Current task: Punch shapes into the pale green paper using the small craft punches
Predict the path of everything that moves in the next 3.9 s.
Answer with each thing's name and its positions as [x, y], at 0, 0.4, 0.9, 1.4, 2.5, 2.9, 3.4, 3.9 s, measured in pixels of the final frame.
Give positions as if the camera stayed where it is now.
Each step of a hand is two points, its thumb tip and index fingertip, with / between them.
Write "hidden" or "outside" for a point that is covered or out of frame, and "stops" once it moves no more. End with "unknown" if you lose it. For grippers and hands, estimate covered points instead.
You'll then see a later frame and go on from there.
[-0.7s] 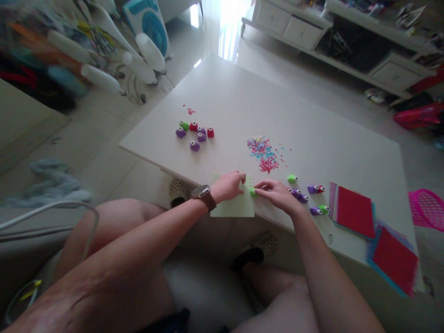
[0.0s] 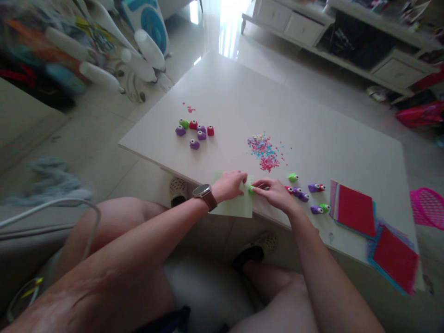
small green craft punch: [250, 189] [251, 189] [249, 188] [250, 186] [280, 187] stops
left hand: [242, 193]/[244, 185] [242, 194]/[244, 185] [251, 192]/[244, 184] [256, 187]/[243, 184] [241, 196]/[242, 184] [239, 198]/[243, 178] [236, 198]/[241, 172] [234, 198]/[238, 172]
right hand: [252, 189]/[251, 188] [252, 188]/[252, 188] [251, 189]/[251, 188] [248, 189]/[252, 188] [283, 189]/[279, 185] [275, 186]/[273, 181] [256, 194]/[255, 189] [259, 186]/[259, 180]

